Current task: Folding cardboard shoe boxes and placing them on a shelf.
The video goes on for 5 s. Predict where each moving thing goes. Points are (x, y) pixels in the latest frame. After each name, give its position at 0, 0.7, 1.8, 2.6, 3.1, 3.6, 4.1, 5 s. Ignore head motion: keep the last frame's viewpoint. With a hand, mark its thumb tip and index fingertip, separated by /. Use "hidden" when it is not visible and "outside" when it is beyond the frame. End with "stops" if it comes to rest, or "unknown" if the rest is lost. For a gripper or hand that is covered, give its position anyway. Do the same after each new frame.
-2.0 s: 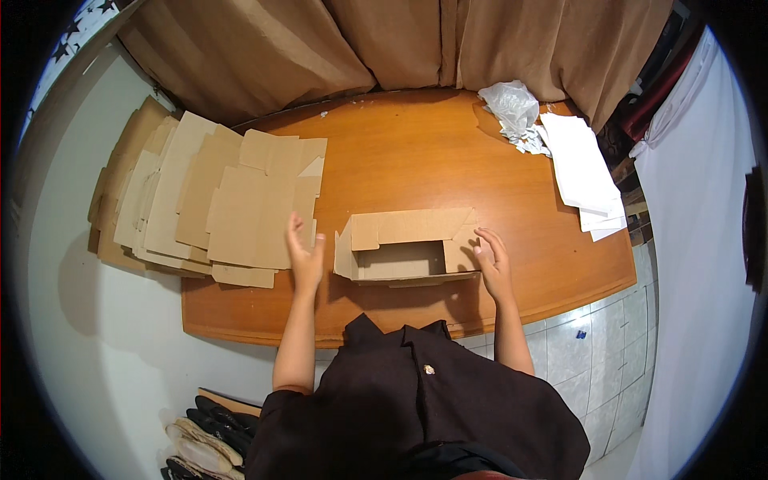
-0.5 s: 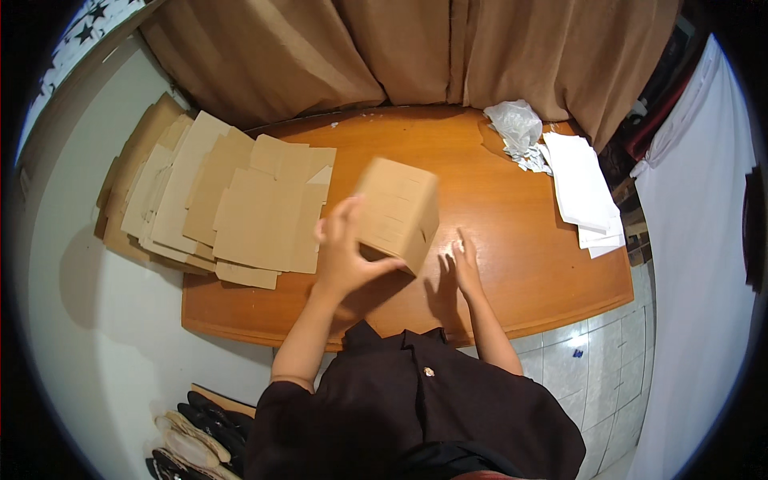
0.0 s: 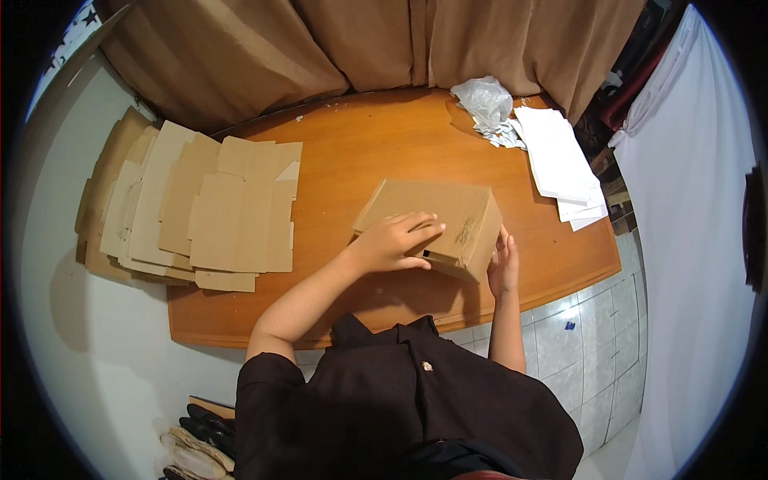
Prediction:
brown cardboard shoe box: (432, 228) (440, 246) (411, 222) (439, 204) (441, 203) (444, 201) (456, 202) (446, 194)
white paper sheet: (554, 155) (554, 155) (554, 155) (554, 155) (560, 157) (558, 164) (560, 161) (517, 176)
left hand: (425, 267)/(443, 225) (427, 210)/(452, 193) (374, 272)/(367, 266) (415, 253)/(410, 247) (418, 251)/(416, 250) (427, 251)/(419, 247) (430, 253)/(423, 248) (449, 213)/(442, 213)
right hand: (515, 237)/(500, 220) (509, 255)/(502, 243) (468, 250)/(474, 228) (526, 215)/(529, 205) (541, 205)/(542, 202) (545, 211)/(548, 212) (558, 200)/(562, 199) (483, 242)/(475, 232)

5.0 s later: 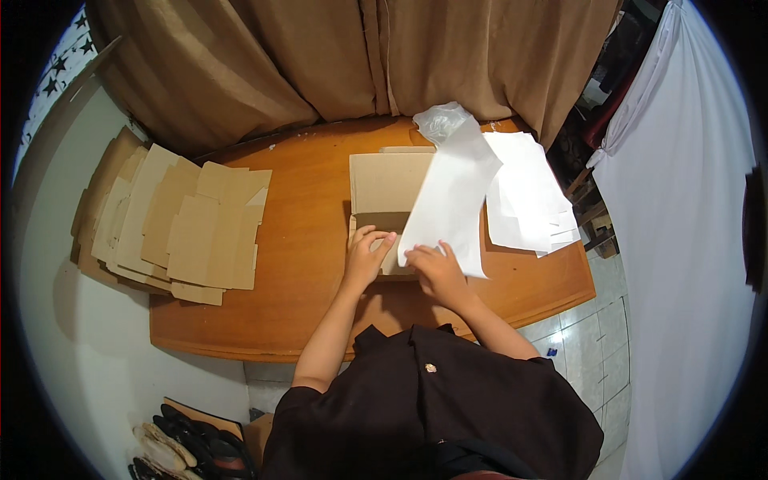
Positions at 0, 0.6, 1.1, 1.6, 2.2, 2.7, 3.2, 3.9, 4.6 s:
white paper sheet: (451, 202) (419, 226) (418, 232) (409, 233) (410, 236) (408, 238) (400, 235) (409, 239) (414, 252)
small silica gel packet: hidden hidden hidden hidden hidden hidden hidden (494, 191) (452, 219)
left hand: (390, 240)/(387, 239) (376, 249)/(375, 233) (373, 242)/(365, 245) (364, 246)/(359, 249) (414, 268)/(432, 260) (408, 275)/(407, 271) (397, 276)/(395, 276) (391, 243)/(398, 224) (388, 262)/(393, 256)
right hand: (424, 269)/(413, 258) (397, 300)/(387, 292) (458, 242)/(475, 222) (455, 246)/(471, 225) (459, 246)/(472, 228) (479, 195)/(480, 188) (471, 179)/(471, 173) (495, 198)/(495, 196) (457, 224)/(457, 220)

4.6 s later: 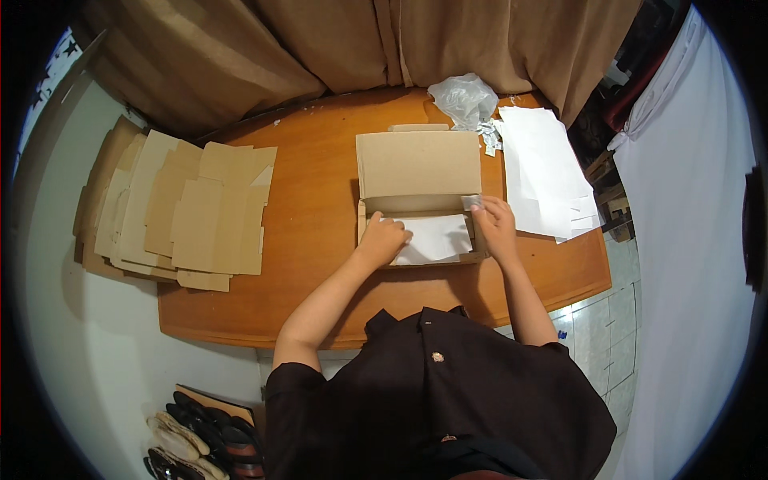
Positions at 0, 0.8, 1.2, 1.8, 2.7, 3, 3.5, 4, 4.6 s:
brown cardboard shoe box: (420, 209) (420, 209) (420, 209) (420, 209) (406, 235) stops
white paper sheet: (430, 238) (413, 228) (399, 231) (411, 243) (406, 254) (410, 256) (395, 256) (376, 254) (376, 254)
small silica gel packet: (470, 203) (427, 205) (407, 207) (410, 213) (426, 239) (425, 240) (393, 241) (370, 244) (370, 244)
left hand: (401, 245)/(406, 239) (399, 202)/(397, 199) (403, 236)/(402, 232) (400, 272)/(401, 261) (426, 302)/(413, 299) (410, 272)/(402, 267) (381, 246)/(382, 247) (368, 269)/(357, 259) (362, 271)/(340, 253)
right hand: (476, 209)/(476, 204) (418, 222)/(420, 223) (430, 230)/(432, 230) (444, 221)/(443, 217) (455, 257)/(454, 251) (456, 252)/(455, 247) (431, 248)/(423, 237) (452, 197)/(470, 168) (452, 198)/(469, 179)

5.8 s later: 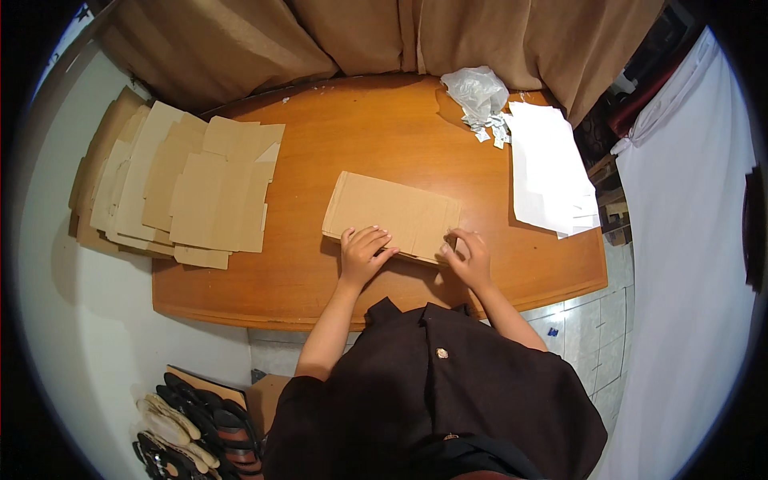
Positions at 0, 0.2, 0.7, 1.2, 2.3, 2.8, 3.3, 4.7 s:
brown cardboard shoe box: (392, 220) (392, 218) (380, 222) (321, 287) outside hidden hidden hidden
left hand: (397, 251)/(388, 240) (396, 247)/(387, 241) (363, 246)/(343, 232) (325, 331)/(294, 319) outside unknown
right hand: (443, 252)/(453, 232) (452, 214)/(461, 193) (430, 251)/(429, 231) (405, 314)/(388, 274) outside unknown

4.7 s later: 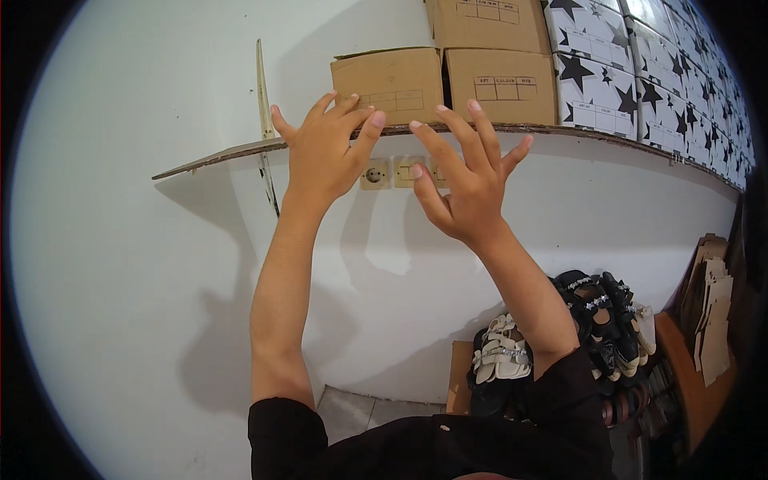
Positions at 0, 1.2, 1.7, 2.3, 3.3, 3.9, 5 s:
left hand: (375, 121)/(368, 107) (608, 388)/(612, 376) (682, 419)/(692, 405) (698, 405)/(703, 390) unknown

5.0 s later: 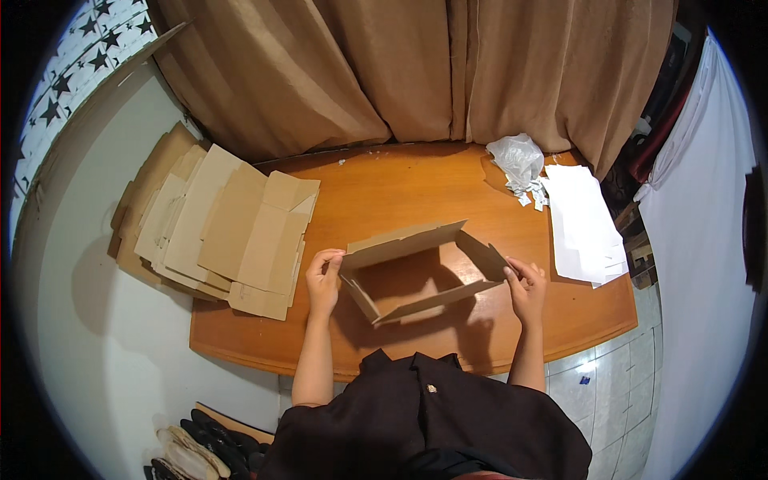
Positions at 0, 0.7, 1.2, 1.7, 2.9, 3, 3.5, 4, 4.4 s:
brown cardboard shoe box: (420, 272) (404, 280) (432, 280) (430, 290) (428, 281) (431, 281) (424, 282) (427, 275) (424, 274)
left hand: (340, 257)/(341, 257) (329, 284)/(342, 285) (347, 266)/(364, 263) (338, 240)/(357, 240) (335, 247)/(326, 236) (381, 256)/(371, 239) (399, 301)/(388, 261) (387, 296)/(386, 231) (390, 275)/(393, 219)
right hand: (506, 273)/(507, 264) (499, 266)/(494, 260) (481, 272)/(478, 267) (487, 261)/(493, 246) (494, 286)/(512, 259) (487, 295)/(501, 266) (495, 300)/(499, 273) (486, 303)/(489, 274) (490, 305)/(486, 276)

